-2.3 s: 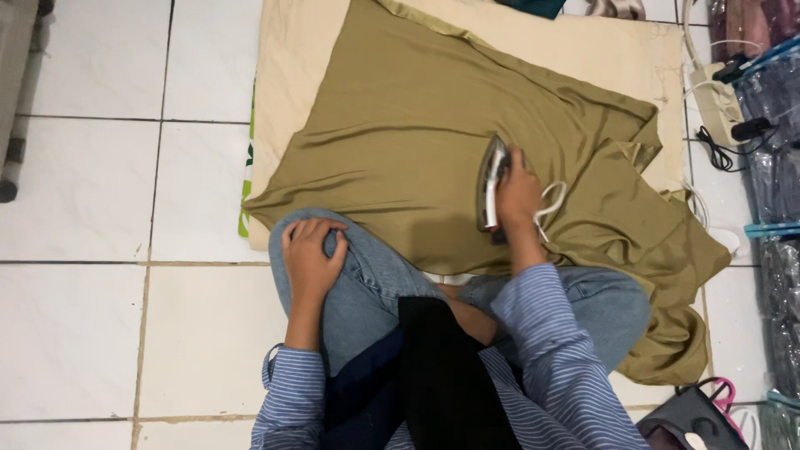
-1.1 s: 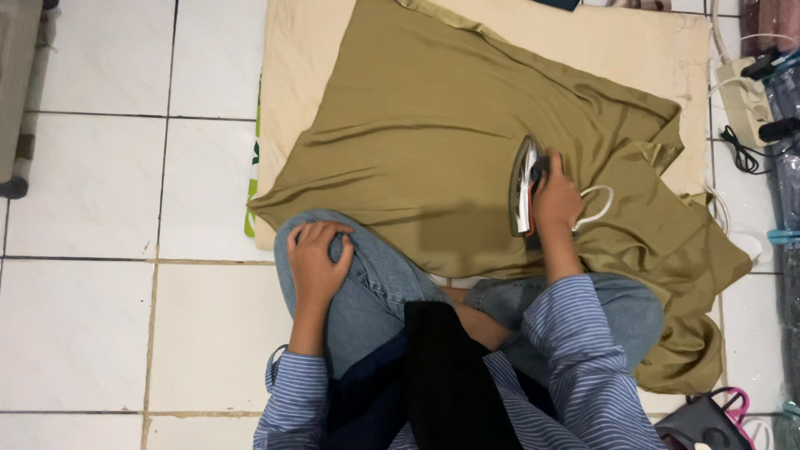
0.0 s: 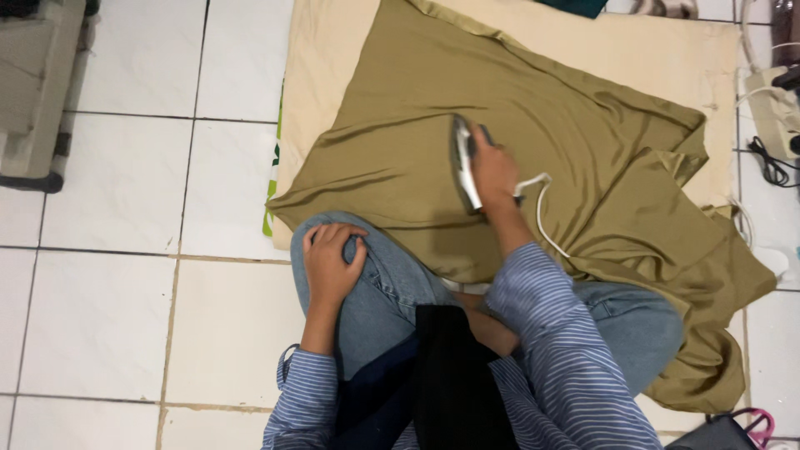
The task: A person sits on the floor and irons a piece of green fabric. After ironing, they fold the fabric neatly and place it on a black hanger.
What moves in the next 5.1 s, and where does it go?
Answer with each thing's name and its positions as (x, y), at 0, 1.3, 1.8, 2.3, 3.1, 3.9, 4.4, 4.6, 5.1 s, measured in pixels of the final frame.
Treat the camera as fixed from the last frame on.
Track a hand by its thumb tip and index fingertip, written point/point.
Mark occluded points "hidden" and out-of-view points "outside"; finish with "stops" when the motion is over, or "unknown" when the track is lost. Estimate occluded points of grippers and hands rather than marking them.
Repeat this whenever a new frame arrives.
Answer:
gray and white clothes iron: (471, 164) (417, 139) (559, 151) (483, 114) (484, 108) (444, 99) (413, 132) (463, 134) (489, 176)
right hand: (480, 156)/(471, 126) (424, 128)/(405, 101) (580, 136)/(589, 110) (495, 100)/(499, 74) (497, 97)/(492, 64) (454, 82)/(450, 60) (418, 119)/(398, 93) (473, 125)/(462, 95) (496, 164)/(495, 138)

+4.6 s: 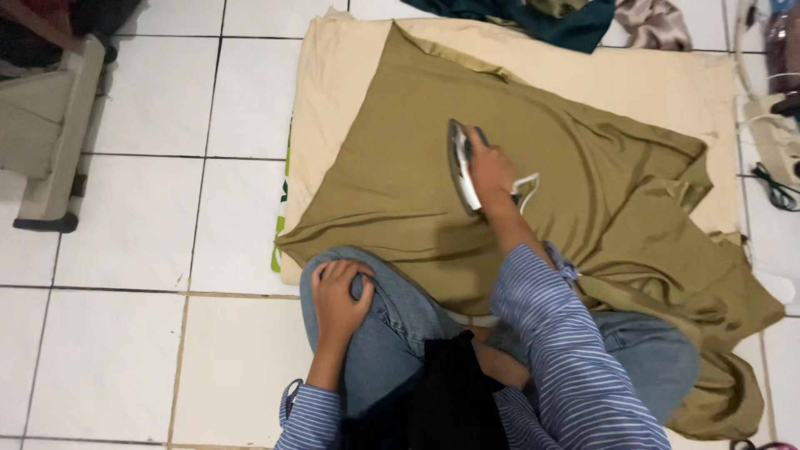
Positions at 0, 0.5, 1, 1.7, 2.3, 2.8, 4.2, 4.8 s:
gray and white clothes iron: (469, 165) (495, 206) (413, 245) (514, 245) (448, 263) (515, 229) (513, 239) (401, 250)
right hand: (478, 157)/(466, 128) (502, 194)/(500, 169) (412, 240)/(388, 219) (520, 236)/(517, 211) (453, 255)/(432, 236) (529, 216)/(526, 193) (521, 227)/(521, 205) (399, 247)/(374, 230)

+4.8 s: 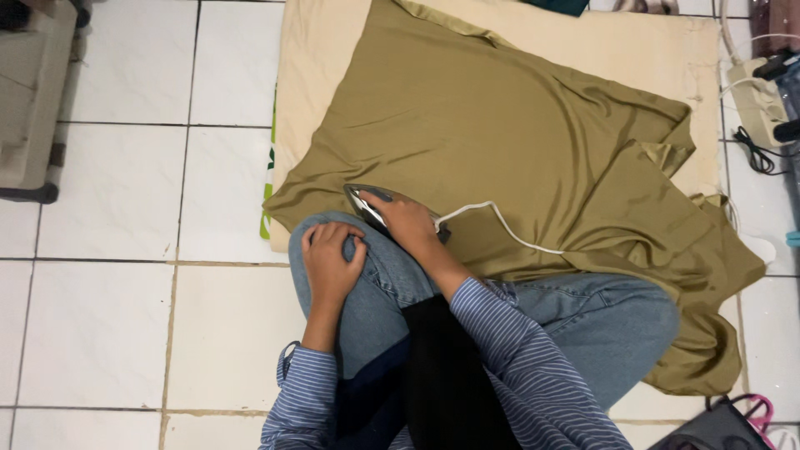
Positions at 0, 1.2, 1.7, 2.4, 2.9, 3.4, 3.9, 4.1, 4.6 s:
gray and white clothes iron: (388, 214) (433, 148) (365, 175) (496, 177) (394, 210) (459, 209) (474, 220) (459, 235) (479, 199)
right hand: (386, 210)/(360, 193) (443, 138)/(439, 114) (369, 164)/(344, 145) (505, 163)/(505, 143) (390, 208)/(369, 188) (465, 201)/(453, 175) (466, 211)/(488, 200) (451, 238)/(469, 219) (470, 183)/(498, 188)

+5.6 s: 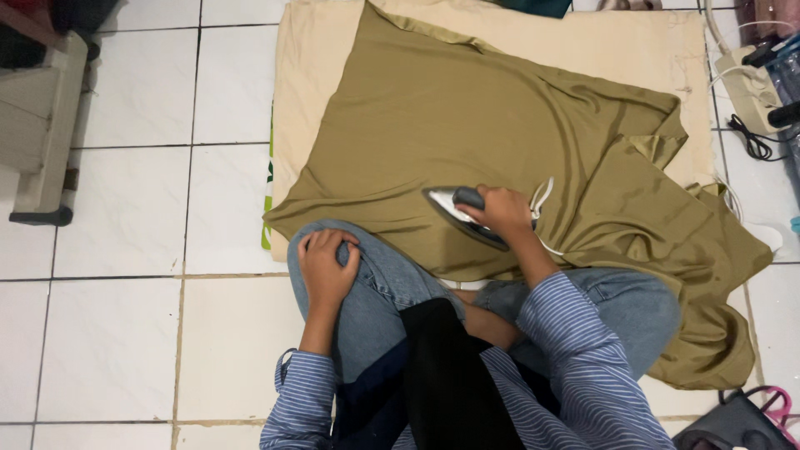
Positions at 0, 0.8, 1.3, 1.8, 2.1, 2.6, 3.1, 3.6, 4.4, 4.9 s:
gray and white clothes iron: (469, 214) (462, 216) (459, 211) (453, 227) (454, 227) (464, 214) (488, 208) (496, 221) (491, 214) (489, 203)
right hand: (459, 209)/(483, 201) (452, 216)/(472, 202) (446, 207)/(469, 196) (442, 229)/(460, 214) (442, 230)/(458, 206) (452, 208)/(477, 200) (480, 199)/(506, 193) (487, 218)/(510, 207) (478, 207)/(505, 202) (476, 193)/(508, 192)

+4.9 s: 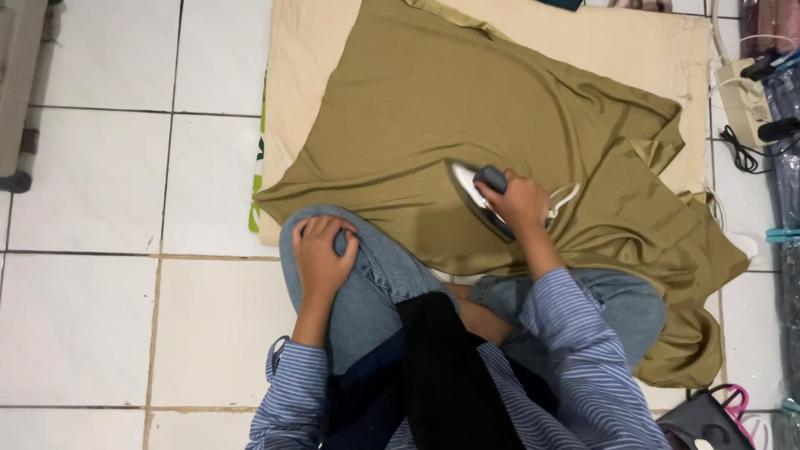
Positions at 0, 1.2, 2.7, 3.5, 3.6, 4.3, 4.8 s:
gray and white clothes iron: (488, 196) (484, 189) (477, 187) (467, 193) (467, 198) (480, 190) (476, 245)
right hand: (477, 185)/(508, 187) (476, 177)/(503, 179) (467, 178)/(497, 178) (457, 183)/(485, 182) (456, 189)/(483, 187) (469, 180)/(496, 178) (468, 250)/(489, 235)

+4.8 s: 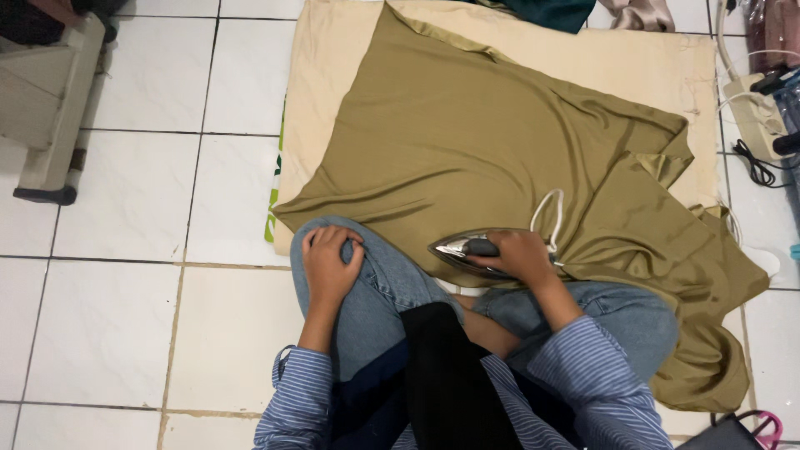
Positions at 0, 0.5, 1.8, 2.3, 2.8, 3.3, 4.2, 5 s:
gray and white clothes iron: (480, 256) (519, 207) (511, 240) (515, 212) (505, 247) (504, 207) (498, 218) (506, 212)
right hand: (472, 261)/(493, 247) (512, 191)/(540, 198) (502, 247)/(526, 231) (509, 200)/(538, 202) (498, 253)/(521, 236) (492, 197)/(521, 196) (487, 211)/(517, 206) (495, 203)/(525, 202)

